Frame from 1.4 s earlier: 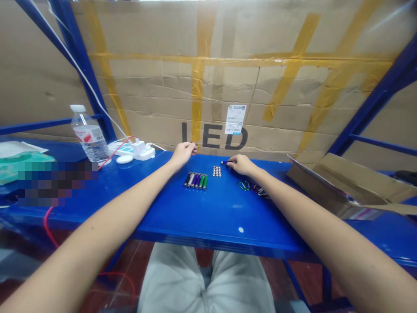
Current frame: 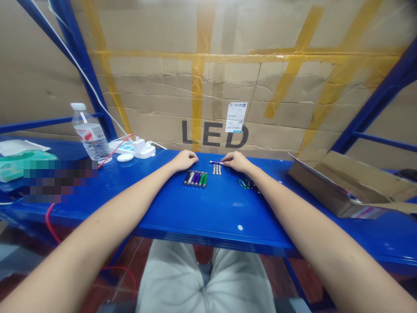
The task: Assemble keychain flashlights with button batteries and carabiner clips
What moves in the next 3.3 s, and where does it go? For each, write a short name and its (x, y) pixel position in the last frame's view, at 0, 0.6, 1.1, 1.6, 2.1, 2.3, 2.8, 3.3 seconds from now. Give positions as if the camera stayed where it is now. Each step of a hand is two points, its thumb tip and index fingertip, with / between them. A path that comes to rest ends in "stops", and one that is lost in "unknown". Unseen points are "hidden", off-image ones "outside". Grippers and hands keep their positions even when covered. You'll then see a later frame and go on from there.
green flashlight body: (205, 179) (205, 179) (205, 179) (204, 180) (225, 183) (227, 186) (230, 187) (228, 170)
left hand: (197, 159)/(199, 162) (198, 160)/(200, 162) (205, 170)/(207, 171) (208, 173)/(208, 174) (214, 174)/(213, 176) (210, 167)/(215, 169) (206, 169)/(214, 175) (210, 171)/(214, 174)
right hand: (223, 163)/(220, 162) (223, 163)/(220, 161) (213, 176)/(206, 178) (210, 181)/(203, 185) (227, 190)/(230, 187) (233, 192)/(231, 187) (236, 193)/(233, 189) (230, 176)/(230, 174)

